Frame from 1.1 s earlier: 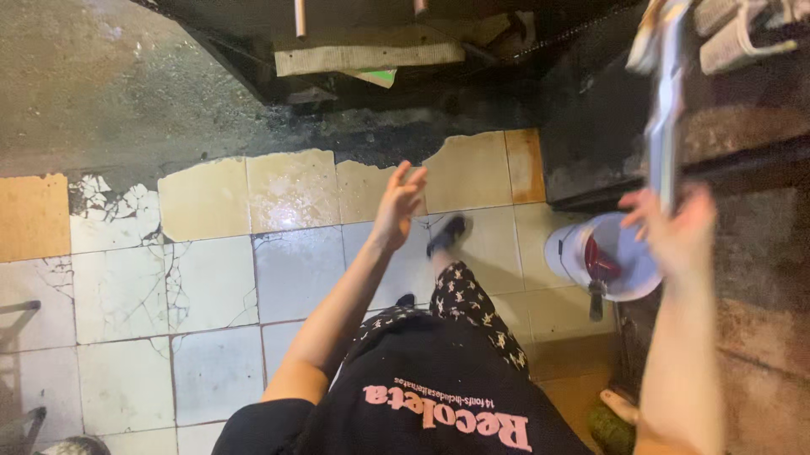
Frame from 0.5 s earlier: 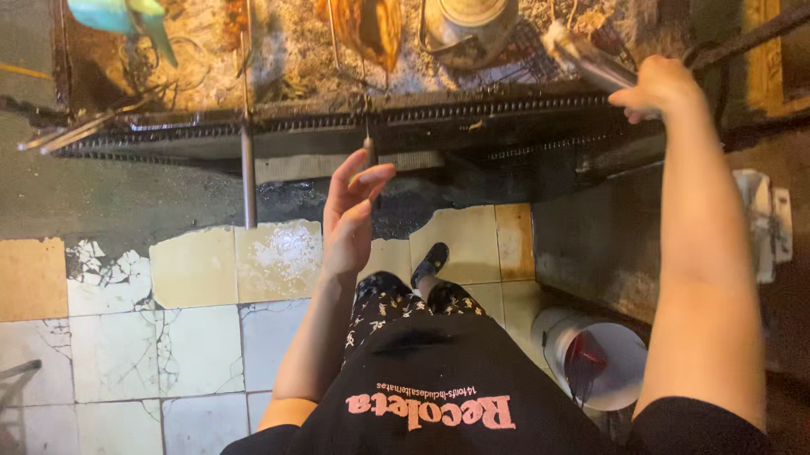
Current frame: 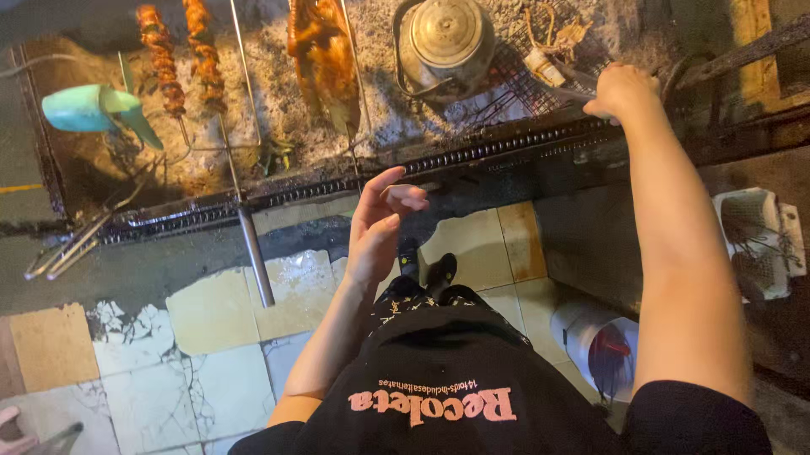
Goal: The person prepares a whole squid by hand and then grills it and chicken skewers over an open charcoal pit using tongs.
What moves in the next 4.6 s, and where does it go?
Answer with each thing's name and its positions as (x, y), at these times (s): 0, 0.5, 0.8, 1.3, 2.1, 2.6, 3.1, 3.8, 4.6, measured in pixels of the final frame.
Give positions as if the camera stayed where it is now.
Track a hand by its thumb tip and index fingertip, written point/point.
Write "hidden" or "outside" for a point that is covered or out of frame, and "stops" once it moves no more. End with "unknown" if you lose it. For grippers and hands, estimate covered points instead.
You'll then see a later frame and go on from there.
metal tongs: (572, 81) (623, 75) (621, 82) (608, 75) (608, 72) (600, 44) (702, 46) (652, 85) (632, 76)
tan squid tentacles: (557, 32) (557, 32) (557, 32) (557, 32) (548, 35) (560, 20) (645, 9) (575, 56) (575, 56)
left hand: (396, 221)/(398, 172) (397, 204)/(405, 155) (402, 208)/(410, 161) (400, 209)/(409, 163) (406, 211)/(416, 165) (391, 215)/(398, 169) (409, 212)/(422, 166) (399, 220)/(410, 174) (403, 217)/(416, 174)
right hand: (590, 109)/(618, 88) (636, 116)/(679, 88) (635, 120)/(671, 99) (614, 103)/(634, 98) (623, 89)/(636, 101) (604, 62)/(622, 67) (703, 82)/(730, 86) (660, 114)/(697, 107) (662, 102)/(672, 100)

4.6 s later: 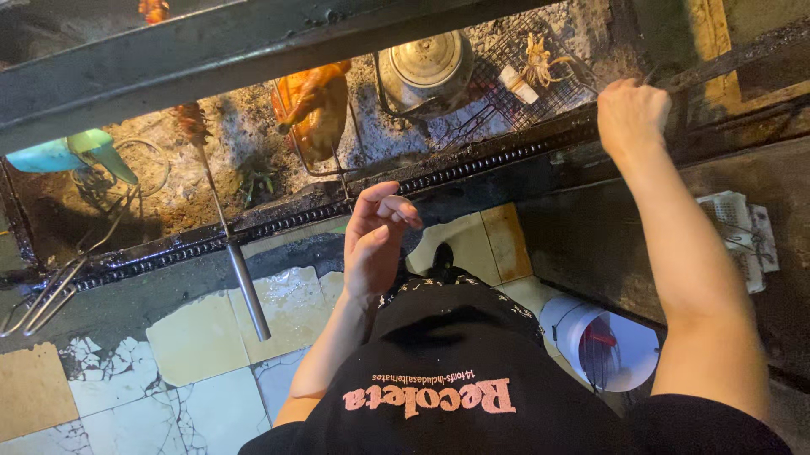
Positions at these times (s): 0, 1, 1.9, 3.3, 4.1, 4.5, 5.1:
metal tongs: (587, 76) (582, 173) (548, 112) (605, 100) (591, 70) (605, 105) (514, 199)
white rolled squid body: (518, 85) (518, 85) (518, 85) (568, 64) (576, 38) (569, 55) (577, 60)
left hand: (383, 231)/(393, 187) (404, 226)/(416, 182) (380, 244)/(388, 195) (399, 244)/(411, 196) (399, 247)/(415, 199) (397, 248)/(411, 199) (411, 242)/(429, 198)
right hand: (617, 98)/(626, 95) (578, 225)/(591, 223) (556, 123)/(569, 110) (620, 111)/(634, 125) (604, 105)/(615, 101) (615, 142)/(641, 132) (510, 265)/(515, 261)

